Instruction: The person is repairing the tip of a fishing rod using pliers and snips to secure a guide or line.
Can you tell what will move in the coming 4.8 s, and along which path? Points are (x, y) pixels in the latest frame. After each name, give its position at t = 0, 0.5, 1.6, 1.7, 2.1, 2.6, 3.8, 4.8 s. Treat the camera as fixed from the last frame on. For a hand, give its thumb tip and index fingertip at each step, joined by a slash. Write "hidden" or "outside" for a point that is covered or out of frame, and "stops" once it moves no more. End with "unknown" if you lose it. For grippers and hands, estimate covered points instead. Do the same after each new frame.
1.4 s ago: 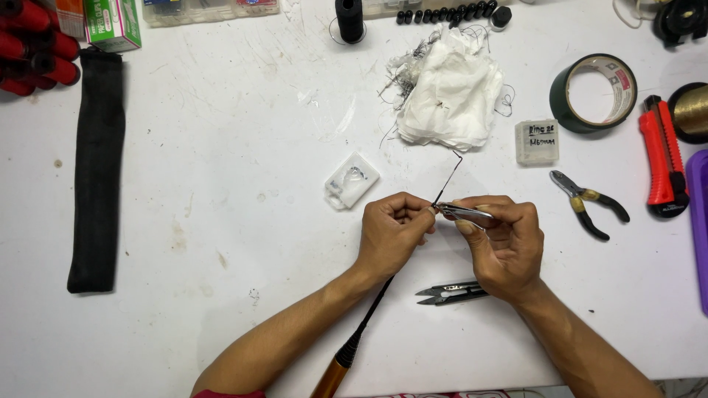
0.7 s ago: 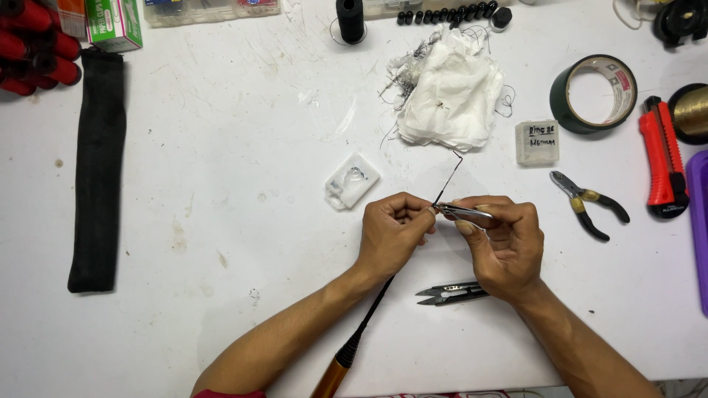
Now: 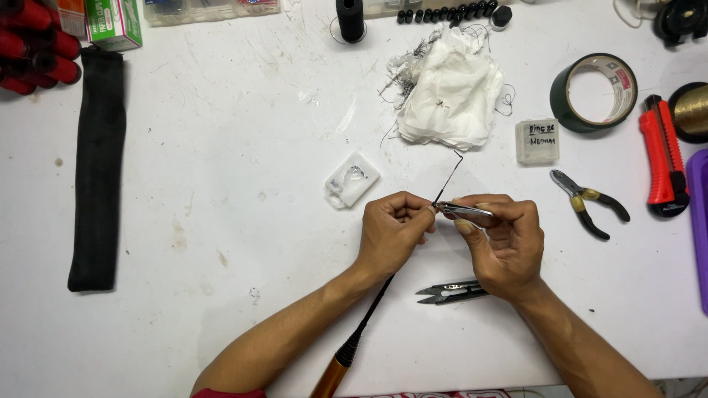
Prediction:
black fishing rod with gold handle: (364, 323) (364, 323) (365, 321) (364, 321) (363, 321) (344, 314) (324, 302) (326, 295)
left hand: (433, 212)/(436, 210) (433, 212)/(437, 210) (433, 211)/(438, 208) (431, 210)/(437, 207) (430, 214)/(438, 213) (437, 219)/(442, 221) (433, 215)/(437, 230) (437, 218)/(440, 219)
right hand: (461, 222)/(482, 209) (462, 222)/(488, 207) (476, 192)/(482, 197) (476, 191)/(482, 196) (473, 193)/(479, 196) (476, 192)/(481, 198) (484, 189)/(491, 204) (462, 197)/(454, 206)

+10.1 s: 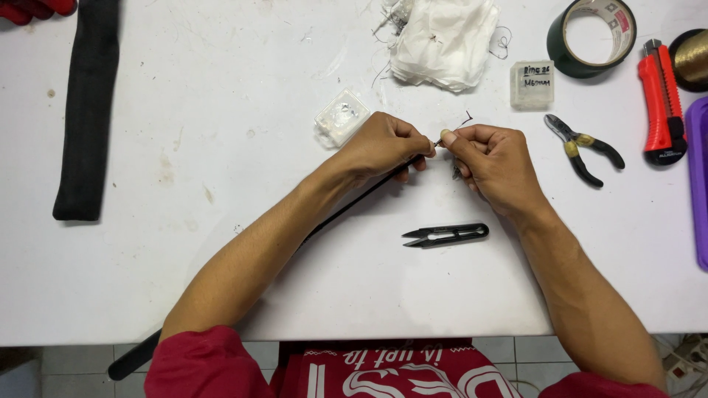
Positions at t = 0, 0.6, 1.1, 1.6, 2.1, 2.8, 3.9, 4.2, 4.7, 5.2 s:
left hand: (433, 152)/(431, 157) (432, 150)/(431, 155) (429, 151)/(431, 155) (428, 148)/(432, 156) (430, 148)/(432, 157) (426, 152)/(431, 156) (440, 162)/(452, 155) (430, 156)/(445, 144) (430, 151)/(437, 144) (427, 139)/(425, 139)
right hand: (446, 136)/(444, 144) (454, 130)/(448, 140) (453, 130)/(447, 138) (449, 134)/(444, 139) (463, 123)/(455, 137) (448, 132)/(443, 144) (556, 76)/(549, 91) (475, 122)/(470, 132) (462, 128)/(460, 138) (461, 128)/(460, 137)

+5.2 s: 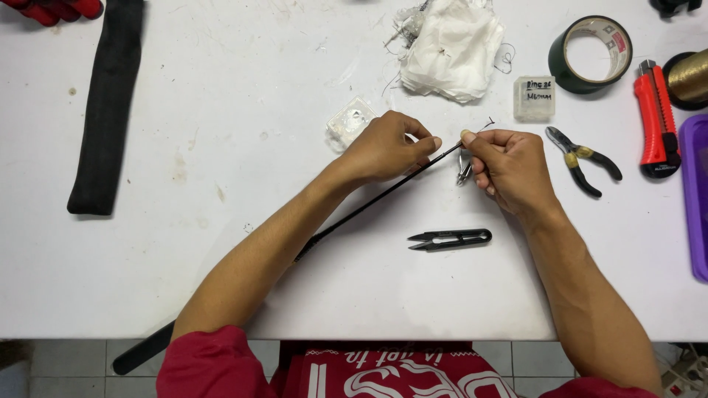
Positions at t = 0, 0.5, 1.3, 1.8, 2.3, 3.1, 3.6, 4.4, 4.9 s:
black fishing rod with gold handle: (323, 233) (329, 233) (337, 232) (360, 234) (368, 233) (380, 220) (391, 199) (390, 192) (384, 190)
left hand: (433, 144)/(431, 145) (359, 188)/(351, 166) (288, 285)/(284, 261) (315, 286)/(319, 266) (325, 285)/(329, 267) (345, 277)/(345, 264) (369, 260)/(352, 263) (371, 266)/(362, 225) (373, 247)/(363, 217)
right hand: (466, 136)/(464, 144) (465, 137)/(463, 145) (472, 130)/(477, 144) (483, 128)/(485, 142) (478, 130)/(478, 145) (426, 161)/(424, 175) (420, 142)/(423, 157) (428, 110)/(436, 129) (422, 107)/(428, 126)

